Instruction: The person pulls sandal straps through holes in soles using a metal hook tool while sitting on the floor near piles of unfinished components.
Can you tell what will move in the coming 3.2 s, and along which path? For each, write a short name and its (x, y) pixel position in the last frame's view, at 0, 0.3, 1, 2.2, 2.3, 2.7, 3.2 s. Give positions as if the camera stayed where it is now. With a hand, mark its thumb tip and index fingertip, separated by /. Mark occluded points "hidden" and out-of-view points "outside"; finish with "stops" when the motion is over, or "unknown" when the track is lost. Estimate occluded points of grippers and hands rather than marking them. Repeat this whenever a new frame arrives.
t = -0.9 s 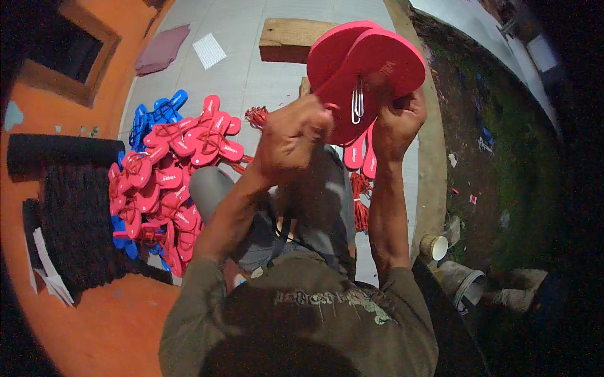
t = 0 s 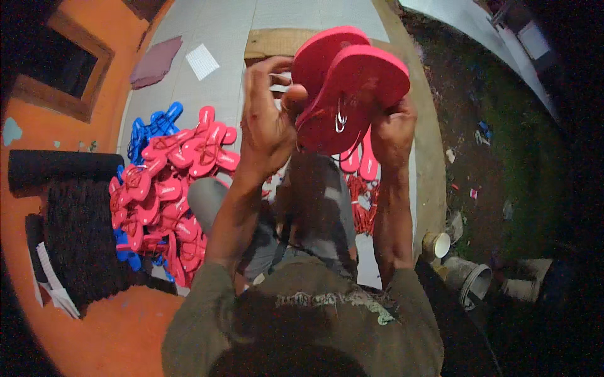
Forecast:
pink flip-flop with red strap: (351, 97) (350, 91) (402, 172) (386, 110) (390, 100) (377, 135) (365, 143)
left hand: (321, 83)/(302, 62) (335, 49)/(334, 45) (385, 154)/(383, 133) (384, 115)/(355, 85) (374, 110)/(352, 91) (363, 144)/(352, 143) (359, 158)/(350, 151)
right hand: (362, 88)/(370, 67) (360, 84)/(359, 64) (405, 167)/(404, 150) (388, 123)/(395, 104) (392, 113)/(399, 99) (372, 132)/(377, 119) (363, 139)/(362, 132)

